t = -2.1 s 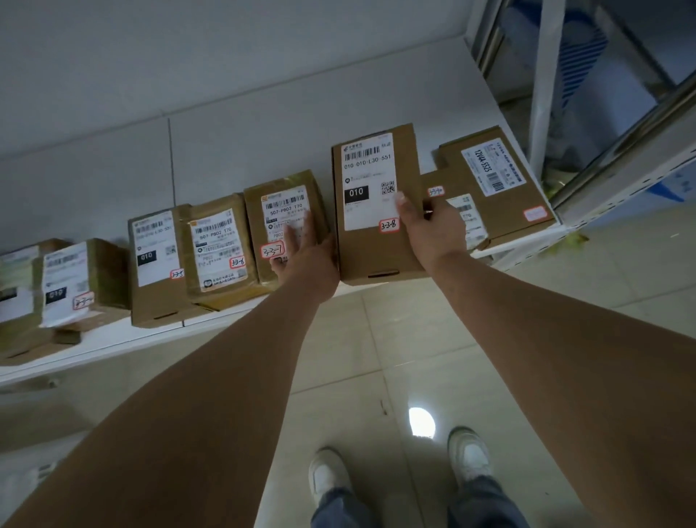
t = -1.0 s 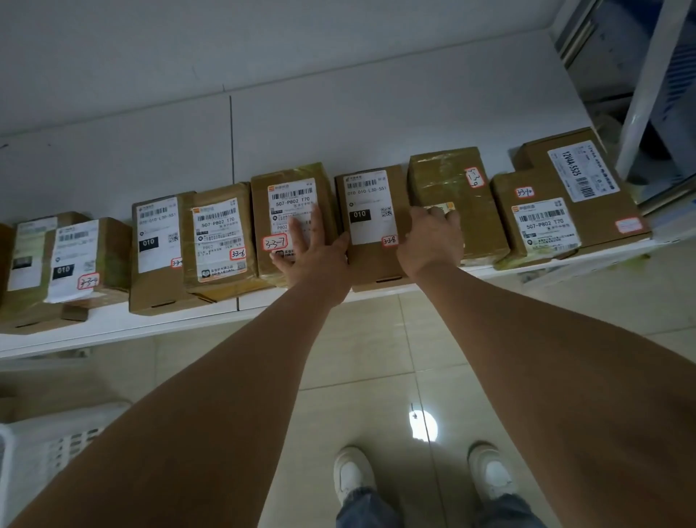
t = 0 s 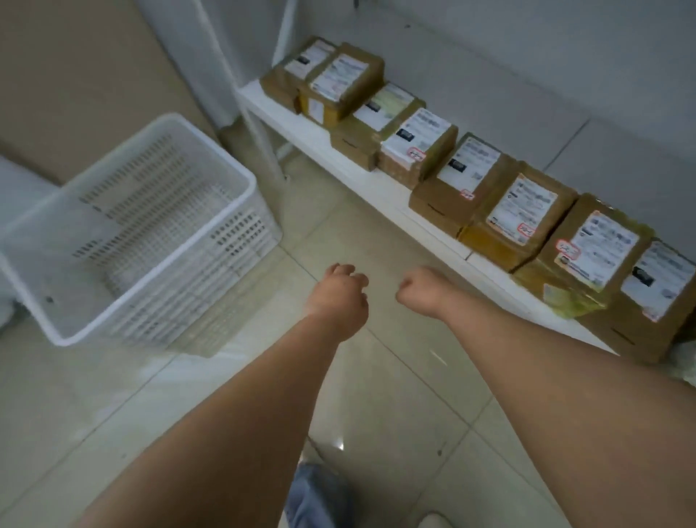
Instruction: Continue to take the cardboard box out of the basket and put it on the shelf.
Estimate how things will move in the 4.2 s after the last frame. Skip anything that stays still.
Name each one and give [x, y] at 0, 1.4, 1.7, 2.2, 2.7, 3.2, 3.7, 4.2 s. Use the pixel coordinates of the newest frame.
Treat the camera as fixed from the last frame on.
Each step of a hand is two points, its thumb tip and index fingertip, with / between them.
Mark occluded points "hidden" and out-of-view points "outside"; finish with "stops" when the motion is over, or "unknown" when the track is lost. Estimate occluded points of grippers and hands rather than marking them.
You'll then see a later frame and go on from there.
small flat cardboard box labeled 3-2-10: hidden [179, 206] [216, 227] [215, 232] [111, 173] [55, 171] [69, 173] [71, 166]
left hand: [360, 290]/[364, 273] [141, 214]/[144, 216] [187, 233]/[188, 236] [191, 241]/[192, 241] [73, 193]/[72, 170] outside/[13, 170] [4, 155]/[22, 168] [37, 156]/[57, 173]
right hand: [401, 292]/[403, 300] [192, 203]/[193, 204] [220, 218]/[231, 217] [233, 216]/[233, 220] [131, 159]/[136, 171] [73, 151]/[72, 147] [65, 139]/[81, 148] [78, 114]/[90, 135]

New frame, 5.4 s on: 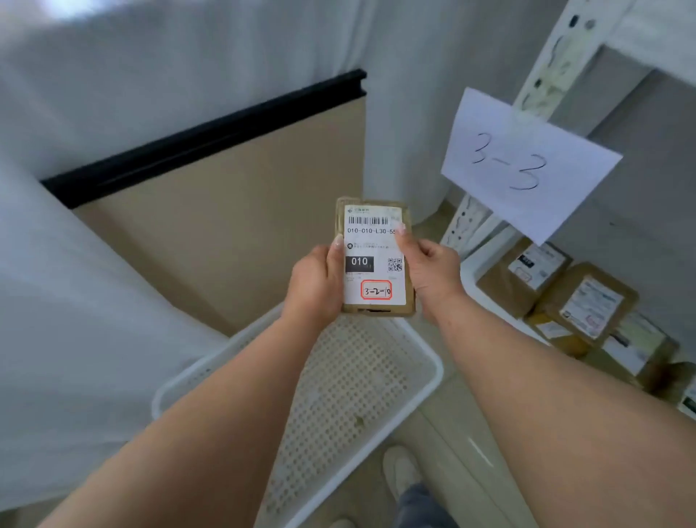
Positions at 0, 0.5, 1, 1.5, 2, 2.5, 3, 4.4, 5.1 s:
small flat cardboard box labeled 3-2-10: [374, 257] [686, 67] hidden hidden hidden hidden hidden hidden hidden
left hand: [338, 238]/[342, 269] outside/[576, 88] unknown
right hand: [394, 229]/[392, 255] outside unknown

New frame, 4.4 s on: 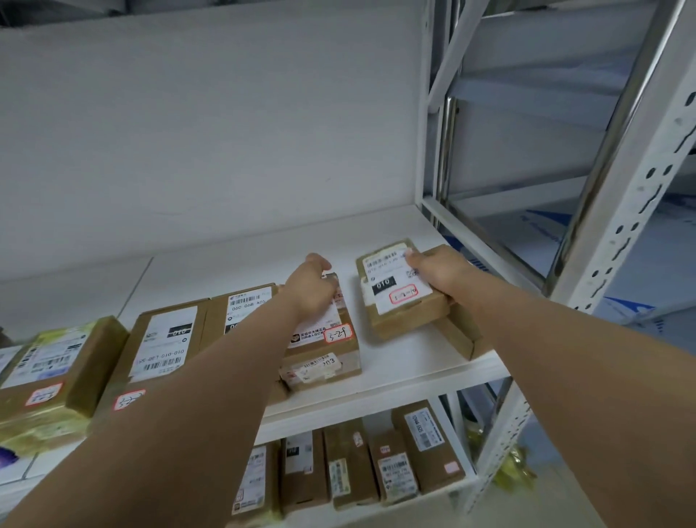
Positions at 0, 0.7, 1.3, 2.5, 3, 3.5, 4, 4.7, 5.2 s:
small flat cardboard box labeled 3-2-10: [400, 288] [397, 328] [397, 328] hidden hidden hidden hidden hidden hidden
taped cardboard box labeled 3-2-9: [321, 340] [326, 343] [307, 313] stops
wide cardboard box labeled 3-2-11: [462, 318] [450, 297] [446, 282] stops
left hand: [331, 277]/[334, 267] [347, 289]/[358, 294] [324, 272]/[321, 259] unknown
right hand: [404, 248]/[409, 272] [431, 281]/[441, 276] [386, 269]/[388, 270] outside unknown

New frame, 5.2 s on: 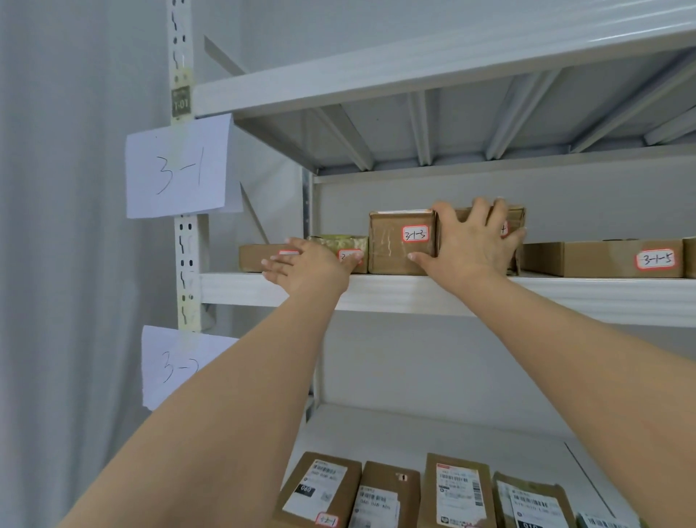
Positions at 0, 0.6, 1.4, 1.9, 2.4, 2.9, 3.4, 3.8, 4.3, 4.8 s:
cardboard box with white patch labeled 3-1-4: [481, 240] [461, 239] [454, 239] [454, 239] [454, 239] [454, 239] [454, 239] [454, 239] hidden hidden
flat cardboard box labeled 3-1-5: [609, 258] [609, 258] [609, 260] [549, 259] [527, 259] stops
flat taped box labeled 3-1-6: [689, 258] [689, 258] outside [660, 257] [604, 257] stops
large yellow-taped box labeled 3-1-7: outside outside outside outside outside [693, 226] [641, 232] [640, 232] outside outside
left hand: [354, 252]/[283, 239] [357, 236]/[304, 213] [625, 247]/[619, 229] [574, 251]/[557, 232] outside outside outside outside outside outside
right hand: [410, 251]/[438, 210] [408, 248]/[440, 197] [678, 223]/[676, 240] [606, 255]/[609, 253] outside outside outside outside outside outside

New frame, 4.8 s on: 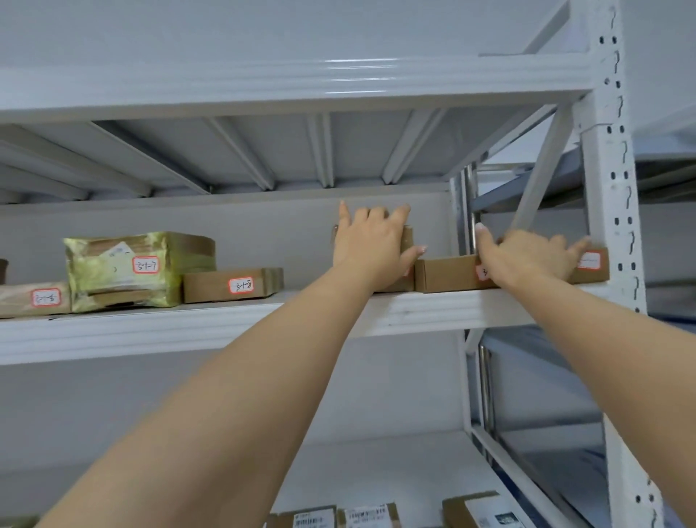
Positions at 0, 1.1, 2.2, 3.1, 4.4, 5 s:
wide cardboard box labeled 3-2-11: [486, 512] [486, 512] outside [488, 517] stops
tall cardboard box labeled 3-1-9: [375, 257] [298, 264] hidden hidden hidden hidden
flat cardboard box labeled 3-1-10: [459, 273] [374, 275] hidden hidden hidden hidden
flat cardboard box labeled 3-1-11: [576, 265] [479, 269] hidden hidden hidden hidden
left hand: [420, 242]/[403, 206] [347, 271]/[324, 216] outside outside/[293, 526] outside outside
right hand: [481, 232]/[503, 270] [386, 233]/[410, 266] outside outside/[344, 493] outside outside

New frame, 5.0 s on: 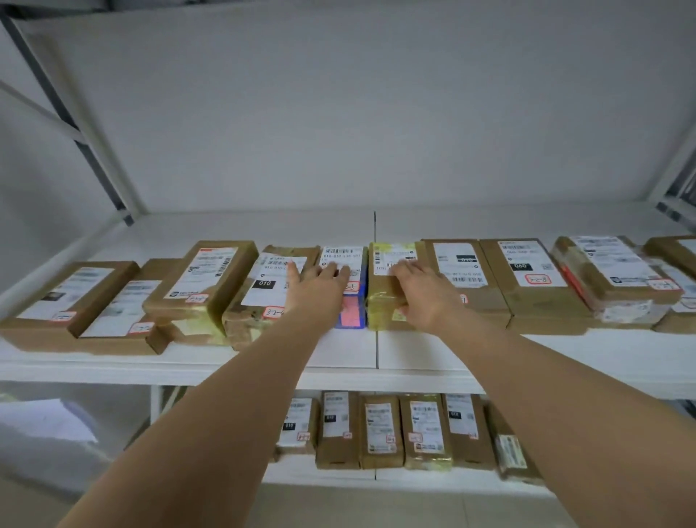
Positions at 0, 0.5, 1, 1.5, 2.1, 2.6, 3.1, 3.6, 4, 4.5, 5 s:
small flat cardboard box labeled 3-2-10: [676, 296] [676, 296] [676, 296] [676, 296] [676, 296] [676, 296] [676, 296] [676, 296] [676, 296] [681, 292] [635, 277]
brown cardboard box labeled 3-2-1: [67, 303] [67, 303] [67, 303] [105, 297] [135, 278] [129, 271] [129, 271] hidden hidden hidden hidden
flat cardboard box labeled 3-2-2: [128, 308] [128, 308] [128, 308] [126, 306] [155, 277] [148, 287] [148, 287] hidden hidden hidden hidden
taped cardboard box labeled 3-2-3: [202, 287] [210, 280] [229, 265] [233, 259] [233, 259] [233, 259] [233, 259] [233, 259] [233, 259] hidden hidden
crumpled cardboard box labeled 3-2-4: [270, 292] [272, 295] [287, 275] [287, 266] stops
brown cardboard box labeled 3-2-8: [533, 283] [533, 283] [533, 283] [533, 283] [533, 283] [533, 283] [533, 283] [533, 283] [565, 267] outside outside
taped cardboard box labeled 3-2-9: [611, 279] [611, 279] [611, 279] [611, 279] [611, 279] [611, 279] [611, 279] [603, 269] [621, 278] [582, 266] [548, 259]
wide cardboard box labeled 3-2-11: [679, 255] [679, 255] [679, 255] [679, 255] [679, 255] [679, 255] [679, 255] [679, 255] outside [695, 282] [645, 267]
left hand: [340, 297]/[347, 257] [238, 333]/[225, 255] [248, 309]/[243, 244] [69, 360]/[74, 279] [84, 304]/[102, 266] [146, 257]/[156, 230] [410, 262]/[405, 220] [544, 323]/[525, 286] [643, 303]/[611, 232] [695, 322]/[664, 292] [634, 299]/[609, 281]
right hand: [406, 306]/[393, 266] [273, 333]/[284, 281] [286, 302]/[294, 265] [98, 350]/[134, 284] [153, 305]/[171, 290] [177, 258]/[188, 236] [468, 243]/[483, 229] [628, 276]/[625, 271] outside outside [685, 273]/outside

